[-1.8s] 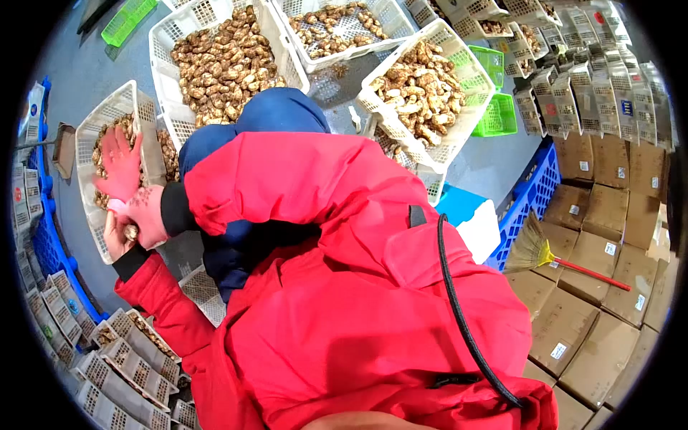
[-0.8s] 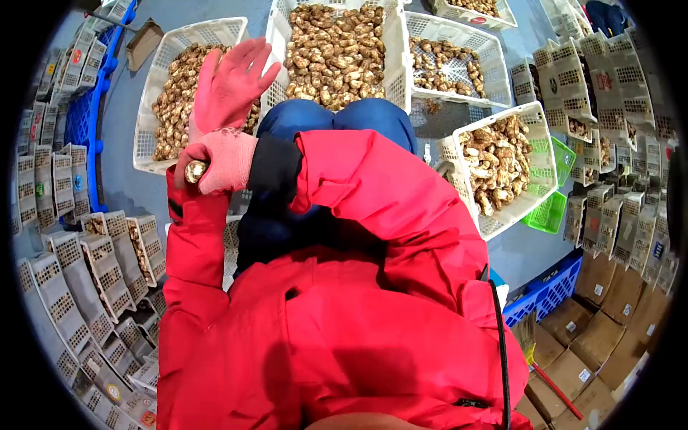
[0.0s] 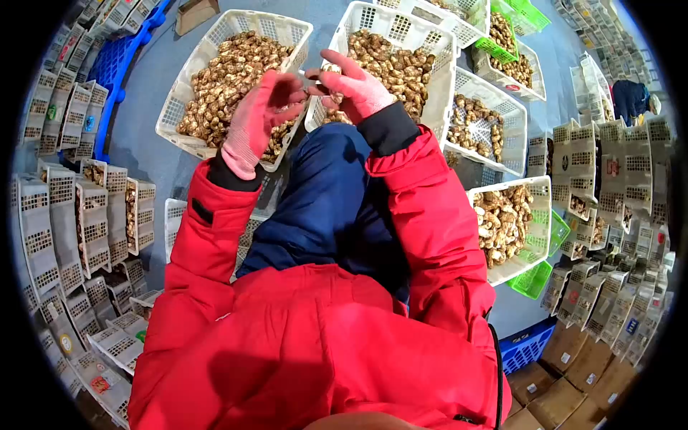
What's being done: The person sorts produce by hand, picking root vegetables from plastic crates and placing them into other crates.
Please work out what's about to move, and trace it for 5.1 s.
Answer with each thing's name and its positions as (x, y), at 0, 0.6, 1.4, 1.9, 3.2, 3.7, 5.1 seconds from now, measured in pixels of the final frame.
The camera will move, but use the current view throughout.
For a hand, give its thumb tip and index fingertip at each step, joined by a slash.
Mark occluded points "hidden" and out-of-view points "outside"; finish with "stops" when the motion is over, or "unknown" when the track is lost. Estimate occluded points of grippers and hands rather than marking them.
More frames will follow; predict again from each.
small brown and cream mushroom: (326, 82) (320, 85) (175, 221) (202, 172) (425, 294) (434, 273) (463, 254)
left hand: (267, 77)/(291, 78) (307, 112)/(311, 90) (181, 220)/(184, 215) (200, 172)/(207, 158) (327, 103)/(348, 101) (432, 169)/(438, 166) (480, 242)/(480, 238)
right hand: (330, 74)/(324, 58) (317, 99)/(316, 62) (379, 68)/(370, 64) (281, 140)/(277, 118) (420, 297)/(427, 290) (429, 281)/(436, 267) (466, 238)/(466, 234)

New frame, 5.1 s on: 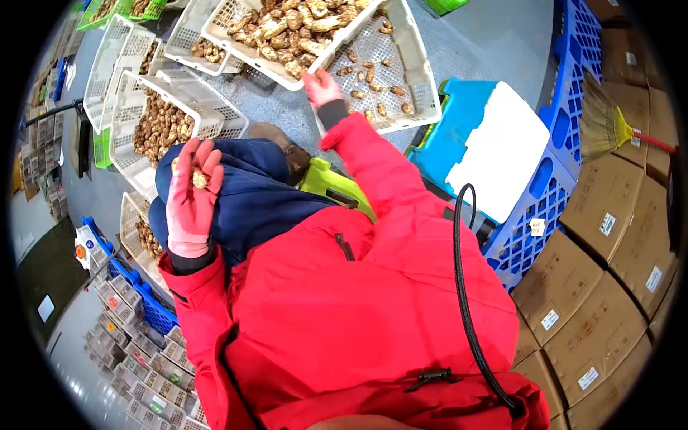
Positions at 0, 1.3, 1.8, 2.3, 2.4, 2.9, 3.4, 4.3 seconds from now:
small brown and cream mushroom: (199, 178) hidden (340, 62) (345, 75) (343, 79) hidden hidden hidden
left hand: (178, 164)/(194, 140) (209, 110)/(235, 106) (185, 143)/(217, 129) (146, 193)/(170, 169) (142, 200)/(163, 175) (121, 227)/(133, 202) (146, 213)/(150, 210) (156, 204)/(157, 201)
right hand: (302, 75)/(308, 68) (368, 72)/(374, 70) (347, 55)/(342, 48) (355, 65)/(345, 59) (351, 69)/(342, 63) (357, 79)/(359, 77) (163, 109)/(166, 102) (131, 163)/(134, 162)

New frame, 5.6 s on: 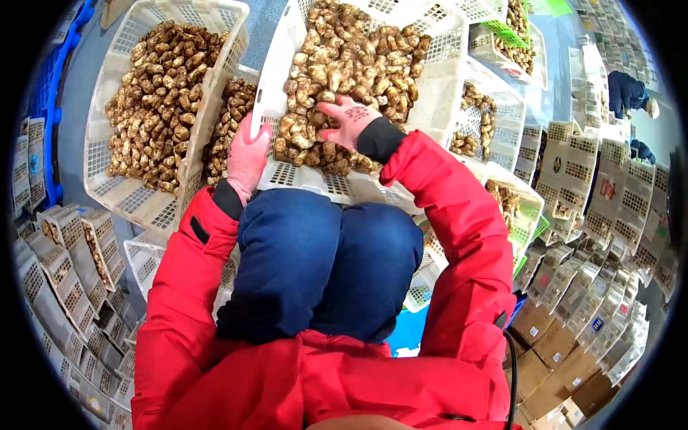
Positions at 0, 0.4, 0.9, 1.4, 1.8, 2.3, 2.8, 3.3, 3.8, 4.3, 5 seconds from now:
large white plastic crate of mushrooms: (357, 86) (353, 85) (356, 87) (357, 88) (397, 40) (373, 83) stops
brown and cream mushroom: hidden hidden hidden hidden hidden hidden hidden (358, 90) (365, 117) (518, 124) (520, 97)
left hand: (268, 127)/(266, 115) (266, 127)/(263, 113) (268, 126)/(268, 114) (273, 130)/(272, 118) (255, 144)/(254, 130) (271, 130)/(267, 114) (269, 128)/(268, 122) stops
right hand: (322, 133)/(322, 104) (366, 53)/(365, 46) (314, 135)/(311, 117) (437, 90)/(444, 89) (503, 124)/(508, 114) (476, 101)/(483, 95) (468, 111)/(489, 99) (358, 102)/(372, 73) (377, 125)/(354, 111) (512, 122)/(545, 116) (510, 93)/(534, 85)

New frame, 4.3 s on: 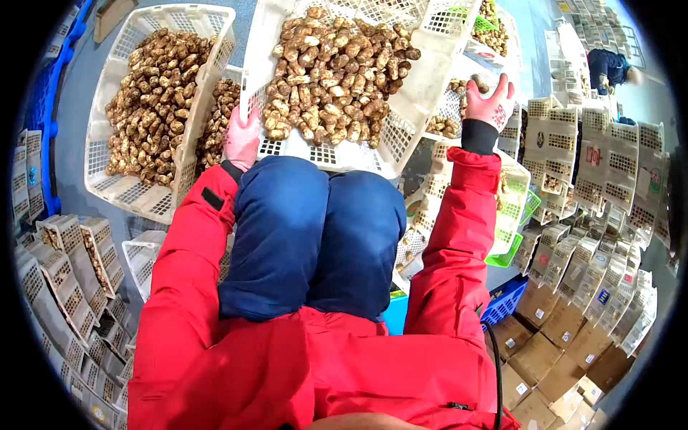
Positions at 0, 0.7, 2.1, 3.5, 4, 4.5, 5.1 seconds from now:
brown and cream mushroom: (479, 84) (475, 57) hidden hidden hidden hidden hidden
brown and cream mushroom: hidden hidden hidden hidden hidden (346, 30) (486, 86)
right hand: (474, 84)/(504, 72) (465, 56)/(486, 45) (418, 33)/(429, 11) (412, 63)/(411, 39) (354, 56)/(360, 35) (346, 36)/(350, 25) (469, 79)/(489, 64)

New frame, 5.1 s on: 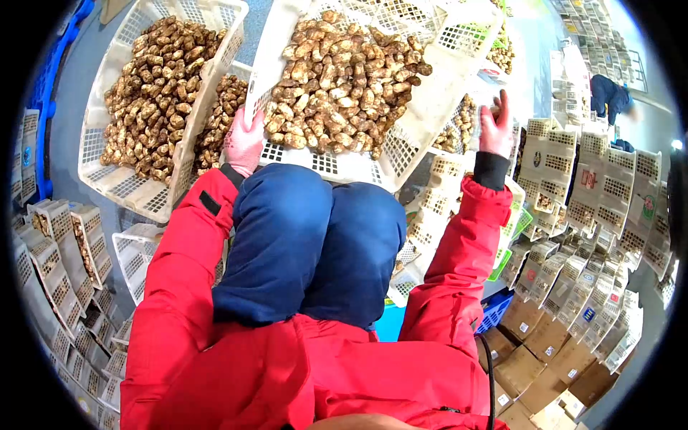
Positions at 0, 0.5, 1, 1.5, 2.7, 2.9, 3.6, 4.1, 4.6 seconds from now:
brown and cream mushroom: hidden (380, 40) (384, 66) hidden hidden hidden hidden hidden hidden
brown and cream mushroom: hidden hidden hidden hidden hidden (356, 61) (374, 73) (397, 96) (372, 106)
right hand: (480, 102)/(501, 88) (380, 42)/(382, 24) (389, 74)/(387, 46) (367, 76)/(371, 62) (349, 63)/(360, 47) (353, 70)/(362, 51) (386, 74)/(379, 55) (411, 86)/(401, 70) (382, 102)/(371, 85)

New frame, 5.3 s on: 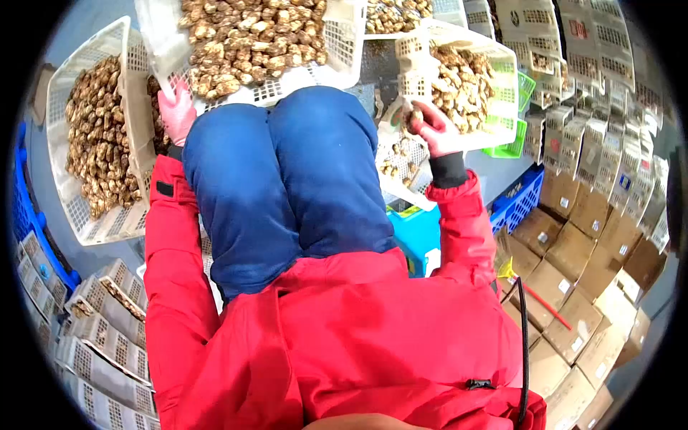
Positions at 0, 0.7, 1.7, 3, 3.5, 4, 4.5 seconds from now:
large white plastic crate of mushrooms: (254, 32) (254, 33) (255, 23) (253, 3) (253, 6) stops
brown and cream mushroom: (415, 118) (391, 130) (361, 84) hidden hidden hidden hidden
right hand: (414, 122)/(413, 104) (389, 131)/(386, 122) (360, 89)/(363, 79) (256, 1)/outside (277, 4)/outside (257, 38)/(243, 29) (283, 12)/outside

